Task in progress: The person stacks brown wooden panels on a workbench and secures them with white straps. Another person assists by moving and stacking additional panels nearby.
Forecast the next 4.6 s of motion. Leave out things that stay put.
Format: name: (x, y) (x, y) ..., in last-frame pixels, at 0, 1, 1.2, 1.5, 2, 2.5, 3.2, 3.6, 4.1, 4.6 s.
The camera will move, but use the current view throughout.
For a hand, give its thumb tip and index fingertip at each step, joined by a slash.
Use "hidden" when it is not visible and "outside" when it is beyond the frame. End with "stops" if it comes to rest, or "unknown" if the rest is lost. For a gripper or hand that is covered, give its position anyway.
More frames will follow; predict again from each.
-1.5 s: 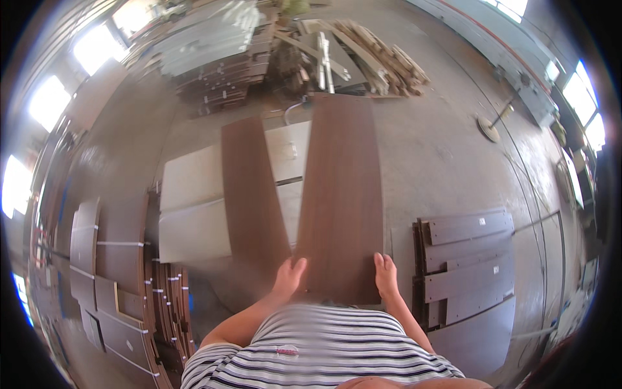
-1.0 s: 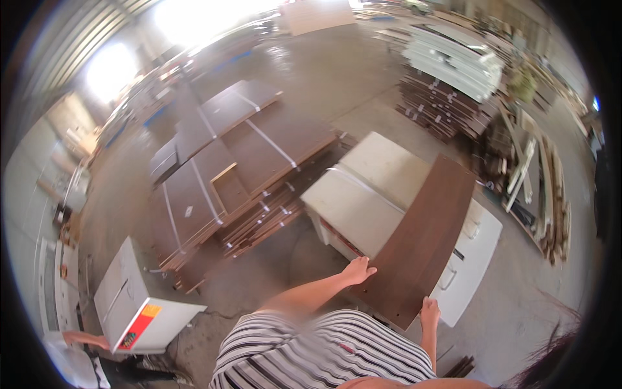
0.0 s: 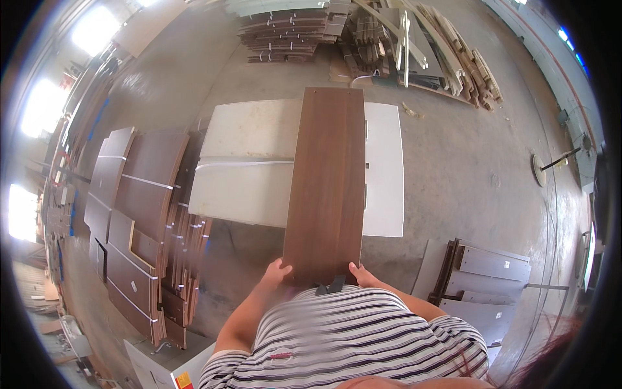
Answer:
wide brown wooden panel: (328, 185) (329, 178) (329, 178) (329, 178) (329, 178) (329, 178) (317, 171) (339, 166) (341, 162) (336, 163)
white plastic strap: (245, 163) (320, 133) (306, 158) (301, 149) (298, 141) (318, 143) (322, 160) stops
left hand: (291, 267)/(290, 261) (306, 174)/(305, 181) (227, 138)/(229, 132) (170, 121)/(171, 108) (159, 128)/(162, 113) (222, 155)/(218, 143) (293, 245)/(288, 246) (296, 245)/(308, 249) (302, 244)/(312, 249) (295, 244)/(303, 245)
right hand: (351, 262)/(353, 262) (339, 176)/(344, 154) (380, 158)/(380, 157) (412, 161)/(408, 170) (366, 162)/(363, 159) (344, 250)/(356, 246) (345, 242)/(344, 247) (361, 234)/(359, 234) (364, 229)/(363, 232) (361, 222)/(357, 228)

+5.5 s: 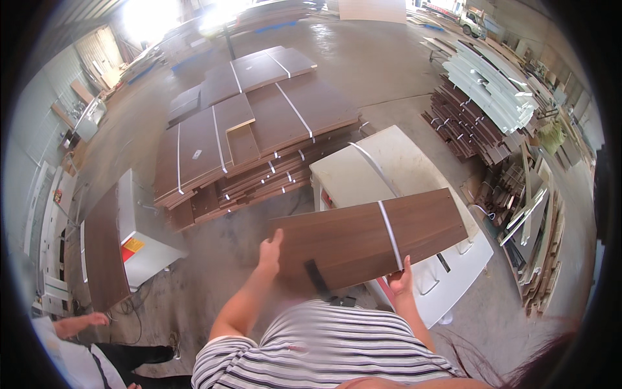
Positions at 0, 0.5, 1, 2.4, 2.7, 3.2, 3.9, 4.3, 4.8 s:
wide brown wooden panel: (367, 240) (297, 190) (286, 134) (291, 83) (286, 82) (288, 86) (294, 81) (288, 84) (288, 84)
white plastic strap: (391, 234) (314, 180) (309, 118) (296, 76) (297, 75) (299, 82) stops
left hand: (280, 231)/(283, 238) (213, 200)/(221, 208) (231, 143)/(236, 155) (260, 117)/(255, 106) (251, 121)/(249, 111) (251, 121)/(243, 112) (249, 130)/(239, 121) (239, 159)/(234, 144) (247, 217)/(250, 199)
right hand: (404, 257)/(394, 255) (344, 203)/(335, 206) (336, 135)/(331, 138) (304, 95)/(306, 99) (307, 95)/(311, 99) (302, 96)/(307, 101) (294, 98)/(297, 105) (285, 133)/(289, 136) (280, 217)/(283, 222)

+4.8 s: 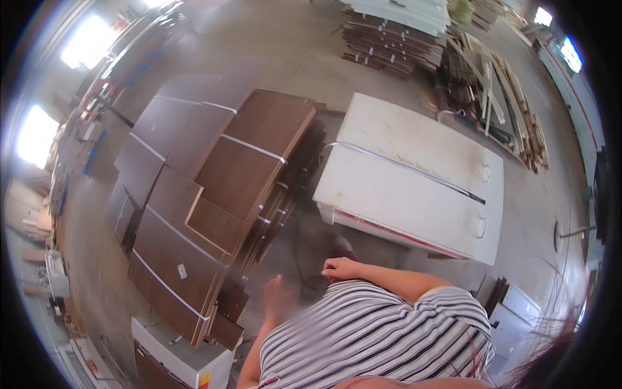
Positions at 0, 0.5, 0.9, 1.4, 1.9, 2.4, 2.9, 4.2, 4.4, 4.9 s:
narrow brown wooden panel: hidden hidden hidden (498, 343) (498, 343) (498, 343) (498, 343) (526, 303) (521, 300) (513, 282)
left hand: (291, 294)/(280, 277) (344, 300)/(344, 292) (367, 291)/(364, 282) (360, 276)/(359, 272) (359, 270)/(359, 266) (371, 277)/(371, 273) (428, 300)/(426, 295) (469, 282)/(464, 280) (458, 271)/(455, 268) (505, 283)/(503, 273)
right hand: (324, 272)/(327, 271) (388, 263)/(391, 263) (412, 268)/(414, 268) (411, 291)/(411, 292) (411, 281)/(410, 281) (416, 316)/(413, 317) (452, 340)/(447, 343) (515, 307)/(507, 308) (507, 304)/(501, 308) (482, 346)/(482, 348)

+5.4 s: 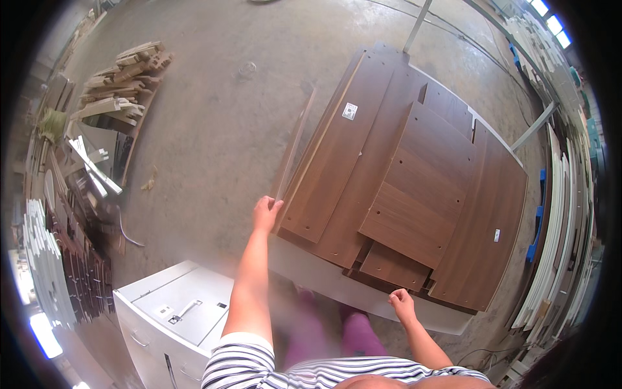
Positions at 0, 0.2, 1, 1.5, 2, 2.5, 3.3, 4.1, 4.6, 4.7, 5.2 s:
narrow brown wooden panel: (294, 151) (293, 150) (247, 207) (211, 274) (167, 308) outside outside outside outside outside (227, 367)
left hand: (281, 202)/(273, 201) (278, 203)/(272, 199) (216, 246)/(221, 240) (198, 290)/(214, 286) (187, 363)/(197, 359) (225, 388)/(234, 367) (245, 383)/(240, 369) (279, 373)/(264, 362) outside outside (199, 356)/(192, 356)
right hand: (392, 296)/(392, 296) (383, 300)/(382, 302) (287, 237)/(275, 246) (253, 336)/(250, 305) outside/(119, 289) unknown

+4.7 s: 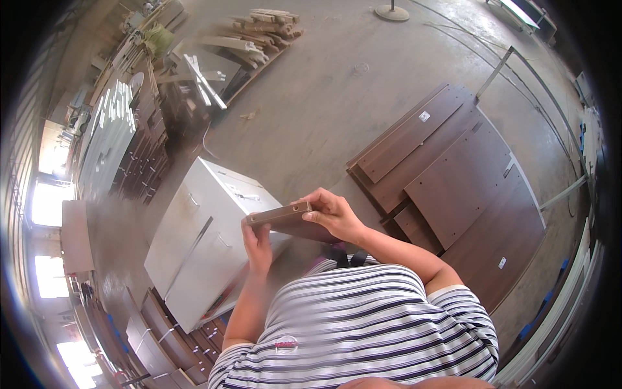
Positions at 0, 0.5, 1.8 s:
narrow brown wooden panel: (294, 222) (293, 204) (294, 185)
left hand: (268, 223)/(258, 214) (269, 199)/(260, 200) (329, 215)/(333, 203)
right hand: (307, 213)/(303, 204) (300, 182)/(300, 174) (441, 242)/(443, 249)

